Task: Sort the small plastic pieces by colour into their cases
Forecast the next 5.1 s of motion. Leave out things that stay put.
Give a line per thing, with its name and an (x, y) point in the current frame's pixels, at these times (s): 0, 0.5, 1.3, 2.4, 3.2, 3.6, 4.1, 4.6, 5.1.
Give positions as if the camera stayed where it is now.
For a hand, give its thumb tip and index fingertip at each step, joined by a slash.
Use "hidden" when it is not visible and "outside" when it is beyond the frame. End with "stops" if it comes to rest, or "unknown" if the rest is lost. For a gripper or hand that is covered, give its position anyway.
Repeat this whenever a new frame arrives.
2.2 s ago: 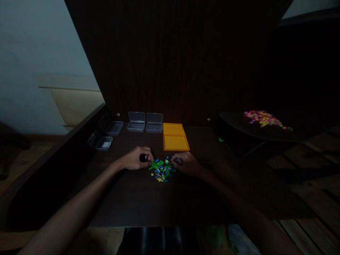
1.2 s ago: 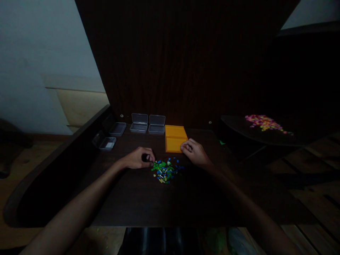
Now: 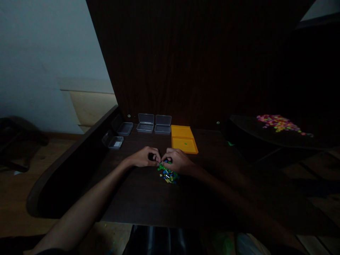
small green plastic piece: hidden (161, 164) (189, 142) (181, 142) (188, 142) stops
long green plastic piece: hidden hidden hidden (162, 165) (160, 164) (159, 151) (177, 140) stops
left hand: (159, 166)/(159, 164) (160, 166)/(159, 164) (160, 166)/(161, 164) (158, 166)/(159, 164) (155, 165)/(156, 165) (158, 153)/(156, 152) (176, 141)/(176, 141) (176, 139)/(178, 139) (159, 159)/(163, 155)
right hand: (163, 164)/(161, 163) (161, 165)/(160, 166) (191, 141)/(189, 142) (184, 143)/(180, 144) (167, 166)/(162, 166) stops

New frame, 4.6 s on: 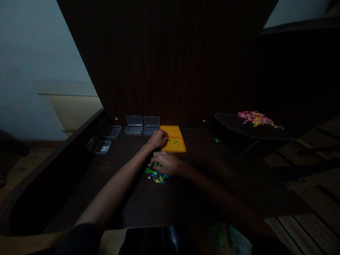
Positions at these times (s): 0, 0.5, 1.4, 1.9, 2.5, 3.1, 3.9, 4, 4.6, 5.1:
small green plastic piece: hidden hidden hidden (154, 160) (155, 161) (157, 157) (161, 152) (162, 153) (167, 143) (171, 143)
left hand: (165, 139)/(168, 139) (148, 161)/(152, 156) (148, 175)/(151, 172) (148, 175)/(149, 172) (149, 172)/(149, 172) (150, 162)/(150, 160) (150, 158)/(151, 159) (150, 158)/(151, 159) (152, 157)/(153, 158) (153, 154)/(154, 154)
right hand: (156, 167)/(151, 166) (156, 167)/(153, 166) (155, 167)/(154, 168) (155, 161)/(154, 161) (156, 162)/(156, 163) (156, 157)/(156, 158) (163, 153)/(159, 154) (163, 153)/(160, 155) (167, 145)/(164, 145) (171, 143)/(170, 145)

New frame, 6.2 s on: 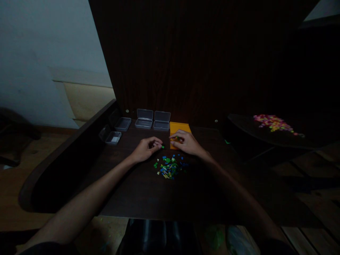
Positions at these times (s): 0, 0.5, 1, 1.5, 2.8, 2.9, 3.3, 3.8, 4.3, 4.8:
small green plastic piece: (163, 147) (169, 144) (184, 138) (179, 139) hidden hidden hidden (184, 138) stops
small green plastic piece: (156, 165) (156, 165) (156, 165) (156, 166) (156, 165) (156, 165) (156, 164) (158, 161) (164, 151) (167, 144)
left hand: (162, 147)/(162, 145) (163, 148)/(162, 146) (154, 165)/(156, 161) (153, 170)/(156, 164) (154, 166)/(157, 165) (154, 166)/(157, 165) (154, 165)/(157, 165) (158, 162)/(160, 161) (167, 155)/(163, 149) (168, 146)/(163, 139)
right hand: (172, 142)/(169, 139) (172, 145)/(169, 144) (184, 138)/(183, 137) (181, 140)/(178, 139) (179, 143)/(176, 144) (179, 146)/(175, 146) (177, 148)/(175, 149) (172, 153)/(169, 153) (167, 156)/(164, 152) (187, 139)/(185, 137)

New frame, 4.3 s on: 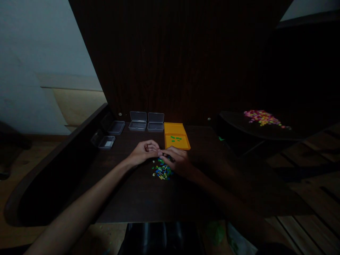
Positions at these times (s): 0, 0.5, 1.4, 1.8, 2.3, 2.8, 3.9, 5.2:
small green plastic piece: (158, 152) (161, 145) (170, 138) stops
green plastic brick: hidden hidden hidden hidden hidden hidden (158, 162) (159, 151)
left hand: (162, 155)/(157, 150) (162, 147)/(157, 141) (167, 140)/(171, 135) (166, 134)/(168, 133) (155, 156)/(158, 155) (156, 162)/(158, 164) (157, 163)/(160, 163) (157, 148)/(157, 152)
right hand: (162, 157)/(159, 153) (181, 138)/(179, 136) (183, 141)/(182, 139) (184, 140)/(182, 139) (166, 161)/(163, 159) (165, 164)/(163, 163) stops

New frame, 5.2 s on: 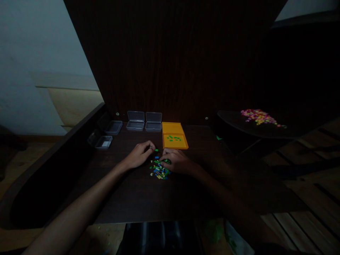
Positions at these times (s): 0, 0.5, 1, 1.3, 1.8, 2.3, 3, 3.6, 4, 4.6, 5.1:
green plastic brick: (157, 150) (157, 150) (157, 149) (157, 149) (156, 149) (156, 149) (164, 139) (169, 141) stops
small green plastic piece: hidden hidden (162, 163) (162, 164) (179, 141) (180, 138) (182, 137) (181, 138) (180, 138) (180, 138) hidden
left hand: (154, 148)/(154, 152) (154, 148)/(154, 151) (154, 148)/(154, 151) (154, 148)/(154, 151) (153, 148)/(154, 151) (154, 147)/(154, 151) (162, 138)/(161, 140) (168, 139)/(168, 141) (166, 140)/(169, 141) (167, 141)/(168, 142) (167, 138)/(170, 140)
right hand: (162, 164)/(159, 162) (162, 165)/(160, 164) (162, 164)/(162, 162) (161, 165)/(161, 160) (180, 142)/(179, 141) (182, 138)/(181, 138) (184, 139)/(181, 136) (182, 139)/(180, 136) (182, 139)/(180, 136) (183, 141)/(179, 140) (170, 160)/(168, 159)

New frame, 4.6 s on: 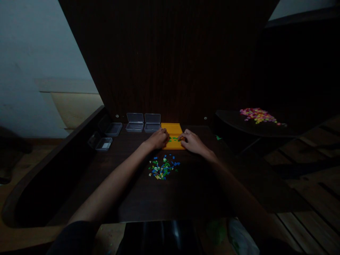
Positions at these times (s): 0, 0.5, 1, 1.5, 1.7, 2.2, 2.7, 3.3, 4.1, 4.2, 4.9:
small green plastic piece: hidden hidden (167, 158) (179, 142) (182, 140) (182, 140) (181, 140) stops
left hand: (166, 142)/(167, 143) (165, 139)/(169, 140) (158, 154)/(163, 157) (163, 160)/(166, 159) (163, 160)/(166, 161) (164, 160)/(166, 162) (153, 158)/(158, 160) (153, 164)/(156, 164) (151, 163)/(155, 161) stops
right hand: (182, 142)/(178, 140) (169, 160)/(166, 160) (167, 161)/(166, 161) (180, 143)/(179, 145) (182, 141)/(182, 143) (184, 141)/(182, 142) (180, 145)/(175, 143) (166, 161)/(164, 161) (164, 163)/(161, 161) (162, 164)/(159, 163) (160, 166)/(156, 164)

